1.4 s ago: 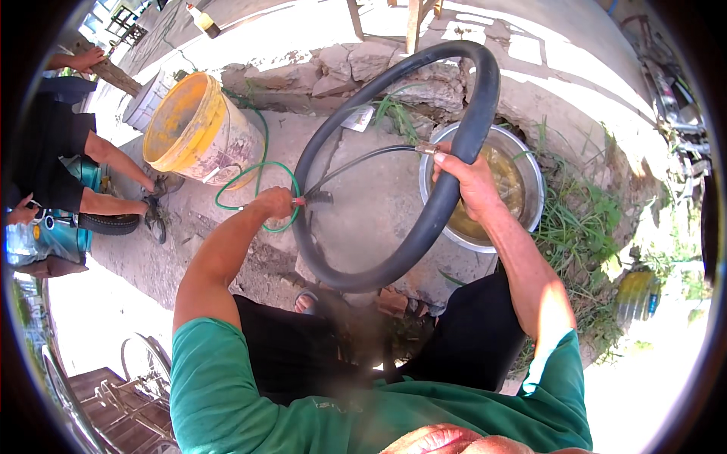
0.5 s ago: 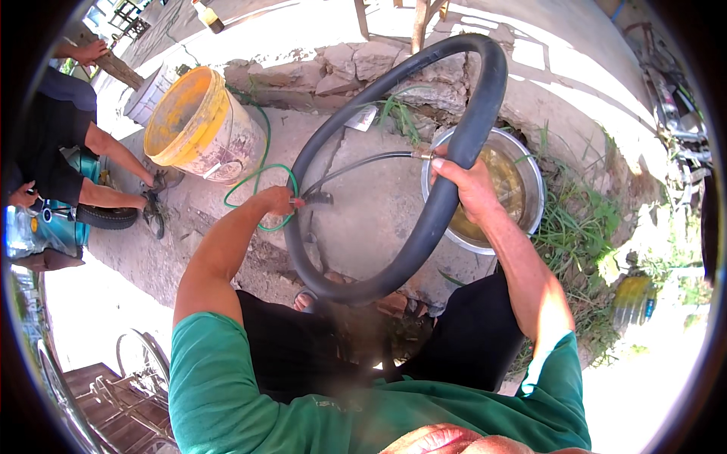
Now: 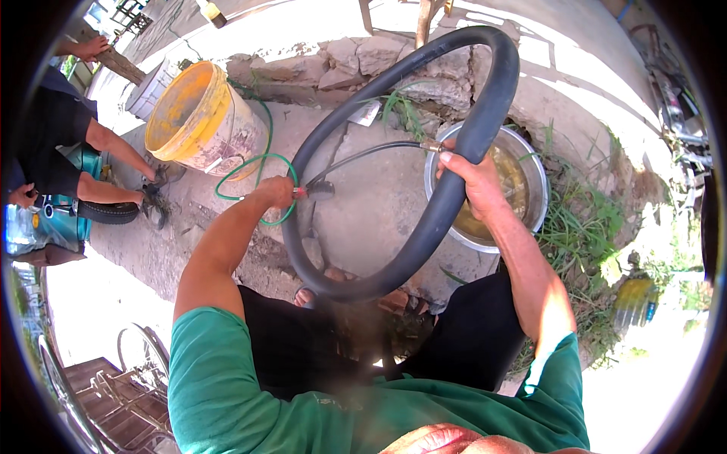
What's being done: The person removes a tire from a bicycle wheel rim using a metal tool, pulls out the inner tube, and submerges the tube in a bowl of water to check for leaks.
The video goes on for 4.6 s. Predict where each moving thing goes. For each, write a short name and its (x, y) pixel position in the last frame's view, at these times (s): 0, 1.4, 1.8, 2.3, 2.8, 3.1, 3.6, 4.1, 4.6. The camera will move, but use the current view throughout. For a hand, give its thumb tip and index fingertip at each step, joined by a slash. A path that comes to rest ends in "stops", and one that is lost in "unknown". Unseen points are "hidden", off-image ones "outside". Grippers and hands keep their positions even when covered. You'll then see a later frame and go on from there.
black rubber inner tube: (437, 216) (431, 214) (448, 218) (469, 226) (475, 207) (490, 229) (468, 233) (504, 201) (508, 208)
red air inflator gun with hose: (300, 192) (331, 197) (317, 193) (253, 139) (272, 157) (300, 158) stops
left hand: (293, 199)/(285, 192) (392, 166)/(392, 154) (272, 71)/(270, 75) (160, 92)/(150, 97) (177, 133)/(171, 143) (243, 101)/(221, 100) (319, 101)/(311, 103) (417, 92)/(404, 84) (432, 107)/(417, 99)
right hand: (442, 157)/(445, 146) (419, 174)/(424, 160) (448, 160)/(449, 147) (511, 186)/(517, 134) (552, 200)/(573, 145) (584, 225)/(607, 165) (587, 244)/(605, 182) (592, 180)/(602, 173) (581, 188)/(591, 180)

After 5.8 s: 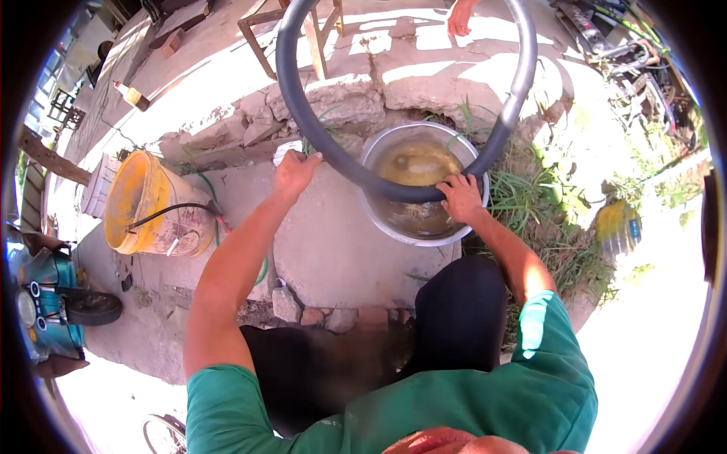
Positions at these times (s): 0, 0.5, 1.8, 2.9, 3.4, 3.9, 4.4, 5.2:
black rubber inner tube: (411, 194) (422, 208) (420, 206) (408, 210) (414, 216) stops
left hand: (318, 160)/(306, 160) (399, 212)/(406, 197) (394, 205)/(392, 199) (384, 221)/(392, 199) (390, 213)/(392, 208) (396, 210)/(394, 207) (389, 212)/(395, 203) (395, 214)/(398, 208)
right hand: (444, 204)/(439, 186) (446, 214)/(444, 199) (447, 204)/(441, 195) (427, 216)/(425, 199) (434, 218)/(433, 208) (431, 217)/(434, 209) (429, 220)/(431, 209) (444, 212)/(441, 202)

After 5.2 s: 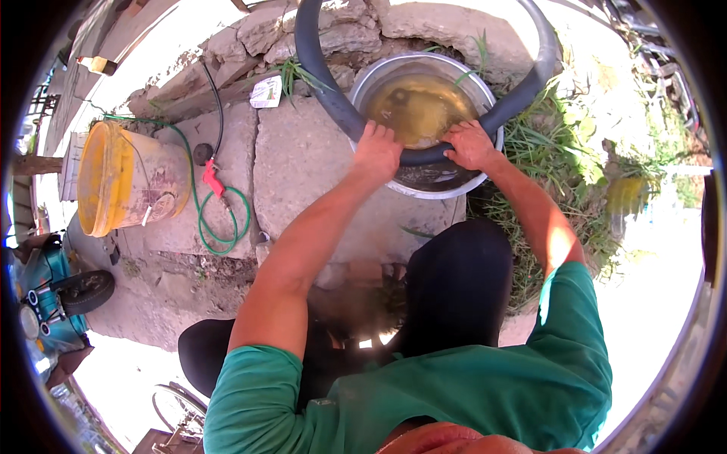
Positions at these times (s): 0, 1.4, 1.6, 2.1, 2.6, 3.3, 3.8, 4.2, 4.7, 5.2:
left hand: (392, 155)/(396, 148) (413, 163)/(411, 158) (415, 159)/(414, 150) (407, 164)/(405, 157) (405, 158)/(404, 151) (391, 151)/(392, 145) (385, 157)/(387, 143) (400, 161)/(396, 141) (398, 157)/(394, 149) (400, 153)/(396, 150)
right hand: (449, 155)/(446, 143) (431, 157)/(427, 144) (441, 160)/(433, 144) (452, 156)/(454, 148) (451, 155)/(454, 147) (429, 160)/(428, 143) (428, 158)/(427, 144) (410, 150)/(410, 135) (452, 151)/(458, 136) (447, 153)/(454, 145)

